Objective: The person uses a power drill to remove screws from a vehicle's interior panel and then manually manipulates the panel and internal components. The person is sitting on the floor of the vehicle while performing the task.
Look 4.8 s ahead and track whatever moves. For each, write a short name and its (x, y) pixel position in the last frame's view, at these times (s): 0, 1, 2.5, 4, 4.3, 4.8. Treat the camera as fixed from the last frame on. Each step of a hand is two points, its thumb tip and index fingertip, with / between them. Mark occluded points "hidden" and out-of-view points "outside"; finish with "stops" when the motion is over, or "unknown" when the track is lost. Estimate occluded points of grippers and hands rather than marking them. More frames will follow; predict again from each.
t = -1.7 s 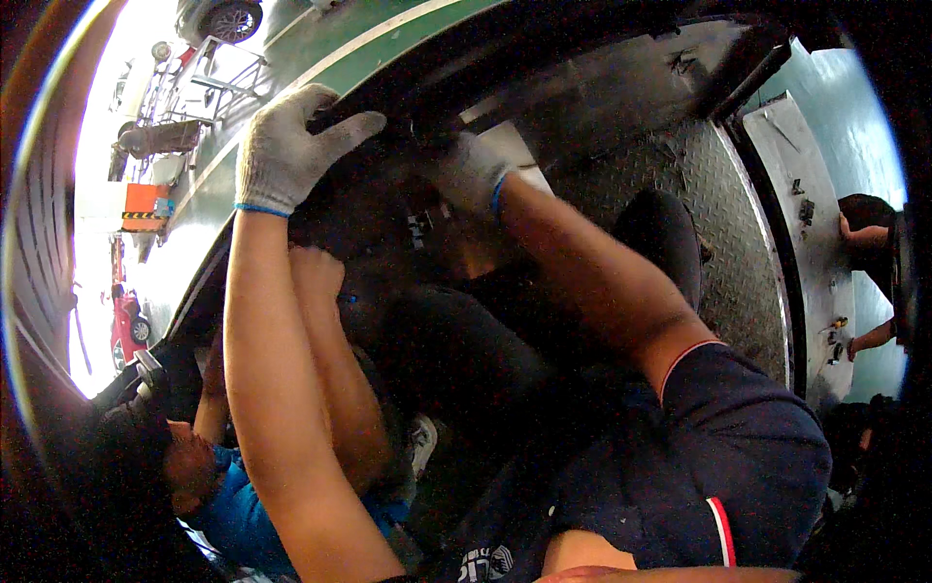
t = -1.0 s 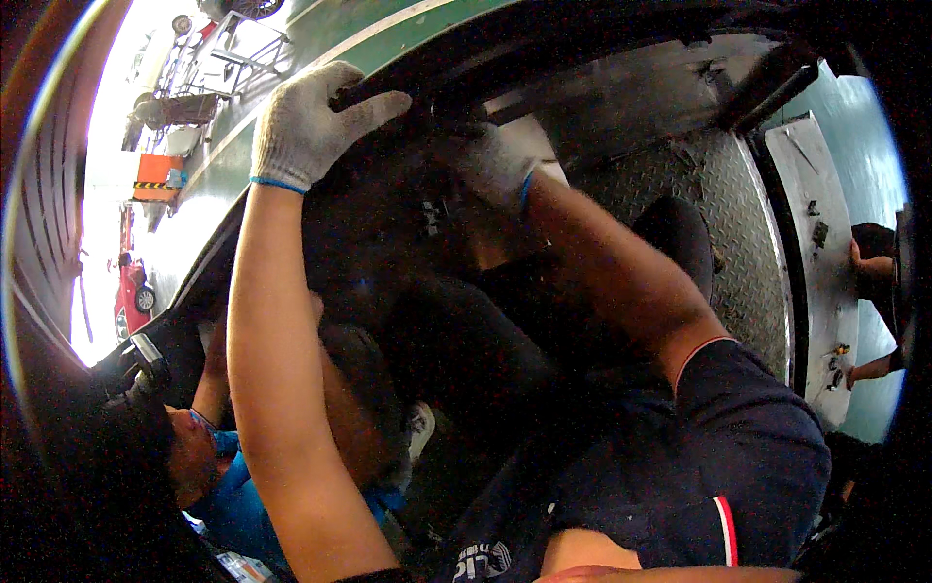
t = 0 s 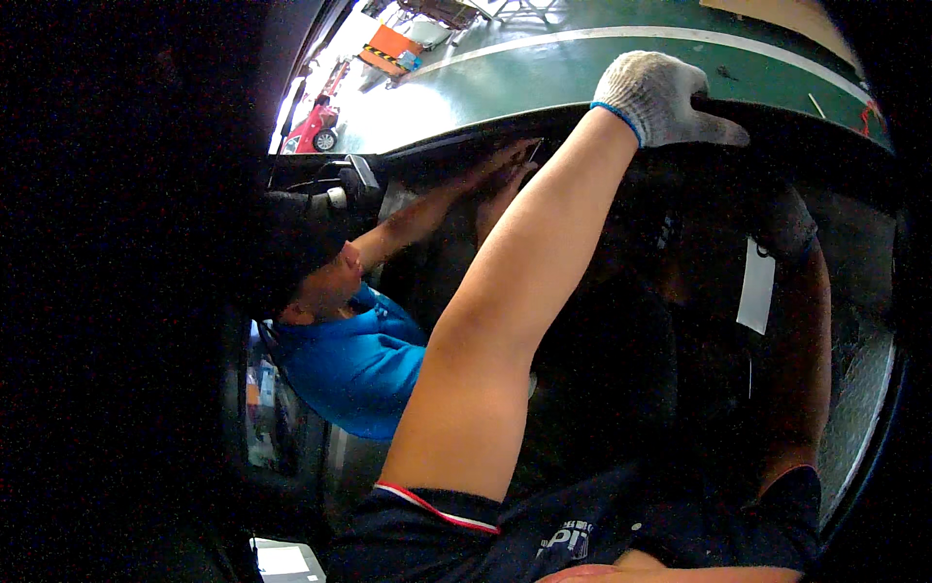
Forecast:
left hand: (739, 159)/(694, 108) (709, 136)/(681, 107) (691, 121)/(672, 101) (699, 130)/(675, 104) stops
right hand: (745, 206)/(739, 186) (710, 207)/(704, 189) (667, 176)/(666, 176) (683, 171)/(679, 172) (700, 184)/(692, 168) (684, 165)/(675, 171)

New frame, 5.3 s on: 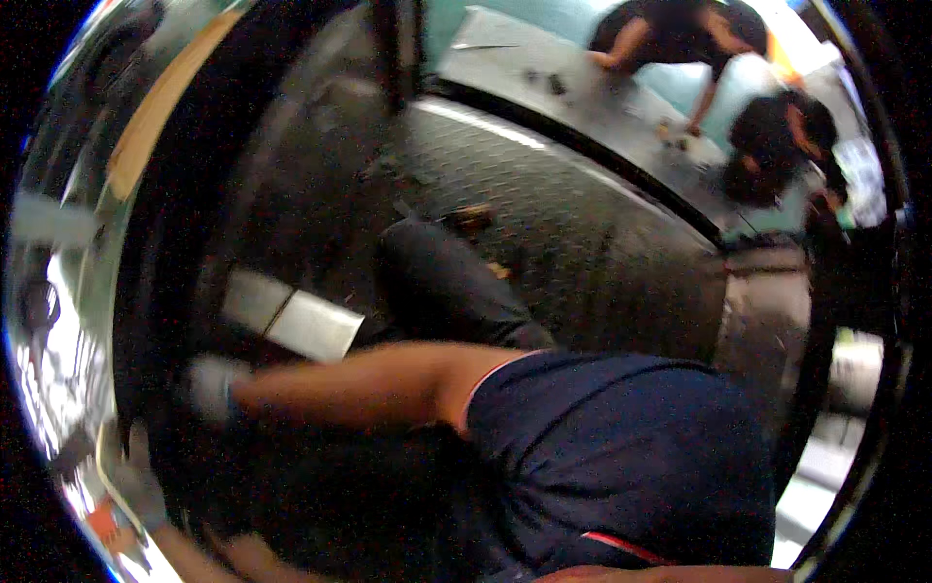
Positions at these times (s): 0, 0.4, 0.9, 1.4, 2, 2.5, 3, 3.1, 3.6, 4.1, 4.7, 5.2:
small metal wrench: hidden hidden hidden hidden hidden hidden (212, 374) (197, 387) (207, 377) (183, 383) (193, 374) hidden
right hand: (188, 391)/(191, 391) (187, 410)/(196, 408) (181, 390)/(186, 386) (183, 413)/(186, 413) (208, 382)/(190, 384) (206, 372)/(194, 368) (215, 412)/(207, 400) (210, 417)/(211, 407) (209, 398)/(213, 390) (181, 410)/(182, 414) (193, 399)/(197, 389) (224, 401)/(208, 398)

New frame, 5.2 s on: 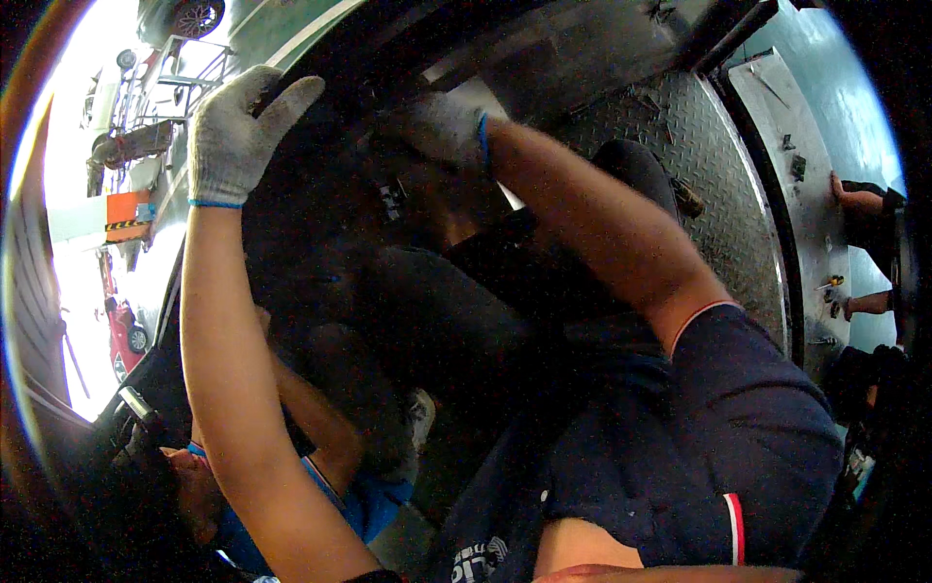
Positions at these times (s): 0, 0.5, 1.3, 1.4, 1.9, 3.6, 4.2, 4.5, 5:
small metal wrench: hidden hidden (369, 116) (392, 117) hidden (376, 114) (370, 104) (367, 118) (389, 107)
right hand: (391, 151)/(373, 139) (363, 112)/(358, 114) (355, 143)/(350, 157) (380, 132)/(372, 145) (409, 113)/(401, 129) (365, 150)/(359, 140) (346, 131)/(348, 133) (359, 155)/(354, 146) (385, 135)/(366, 112)

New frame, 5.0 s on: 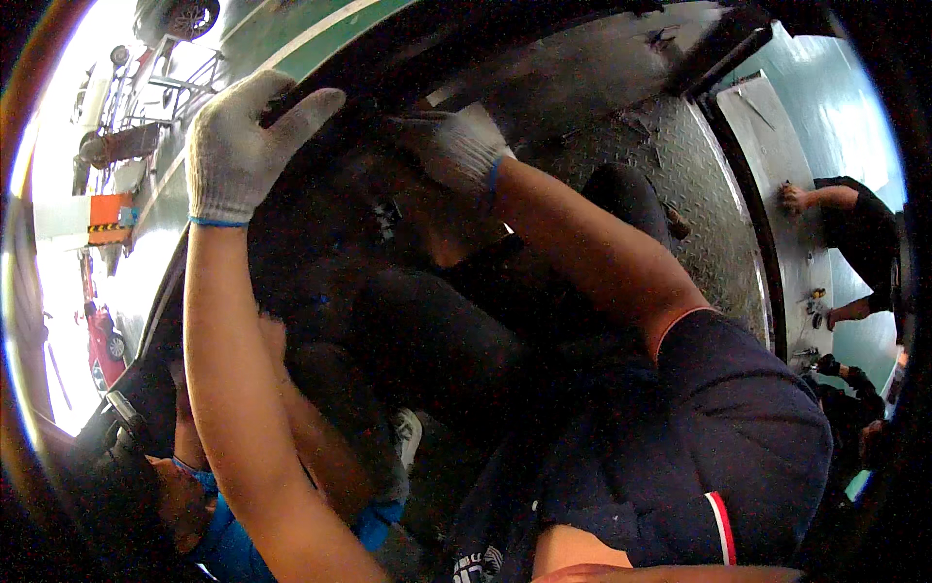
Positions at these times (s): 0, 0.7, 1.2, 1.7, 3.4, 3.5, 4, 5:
small metal wrench: (399, 120) (394, 126) (390, 131) (380, 132) (371, 126) (392, 131) (405, 114) hidden
left hand: (328, 98)/(291, 97) (323, 95)/(289, 96) (332, 95)/(295, 91) (327, 94)/(292, 87) (340, 89)/(300, 85) (334, 89)/(296, 86) (340, 86)/(304, 81) (335, 92)/(296, 87)
right hand: (393, 147)/(374, 123) (380, 137)/(371, 151) (388, 163)/(375, 143) (354, 169)/(342, 169) (350, 147)/(349, 145) (381, 147)/(365, 157) (413, 146)/(397, 126) (440, 154)/(409, 140)

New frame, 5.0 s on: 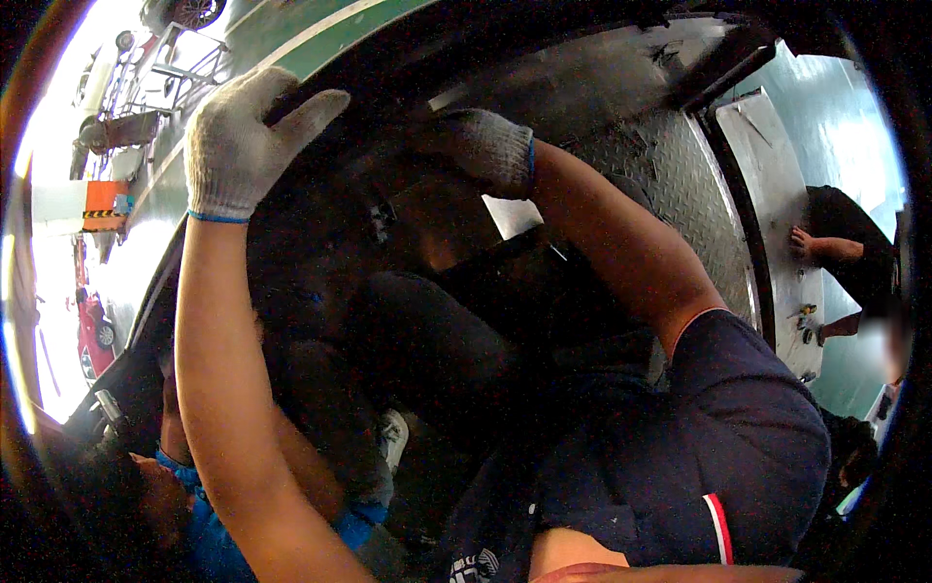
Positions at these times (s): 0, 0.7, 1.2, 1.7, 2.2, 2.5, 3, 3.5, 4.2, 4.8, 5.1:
left hand: (332, 100)/(293, 92) (327, 101)/(288, 93) (320, 99)/(286, 94) (326, 88)/(283, 92) (320, 87)/(263, 122) (322, 88)/(268, 125) (314, 92)/(294, 91) (316, 85)/(263, 119) (314, 85)/(253, 107) (310, 70)/(254, 106) (311, 74)/(264, 94)
right hand: (433, 163)/(403, 148) (395, 138)/(389, 134) (445, 178)/(432, 162) (432, 93)/(445, 89) (388, 104)/(395, 100) (397, 103)/(408, 99) (436, 85)/(444, 82) (384, 94)/(397, 88) (393, 101)/(409, 87) (393, 97)/(396, 85) (394, 100)/(404, 93)

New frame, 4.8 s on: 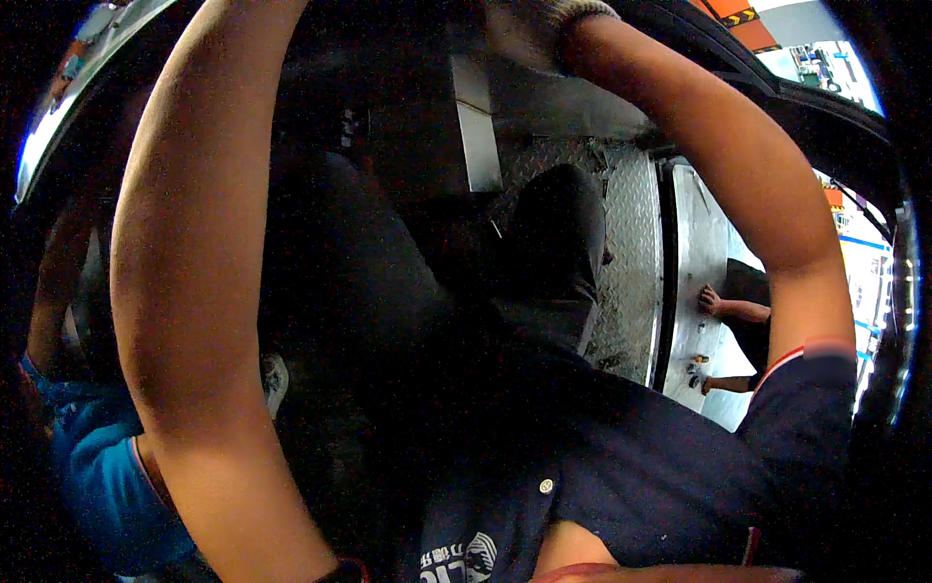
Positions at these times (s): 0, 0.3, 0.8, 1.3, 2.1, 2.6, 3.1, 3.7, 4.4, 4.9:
small metal wrench: hidden hidden hidden hidden hidden (427, 46) (454, 71) (431, 66) (404, 61) hidden
right hand: (474, 29)/(473, 22) (485, 30)/(486, 30) (519, 55)/(511, 40) (515, 72)/(504, 57) (455, 79)/(454, 47) (401, 85)/(423, 54) (458, 88)/(450, 61) (456, 102)/(447, 79) (374, 110)/(364, 99) (478, 90)/(459, 88)

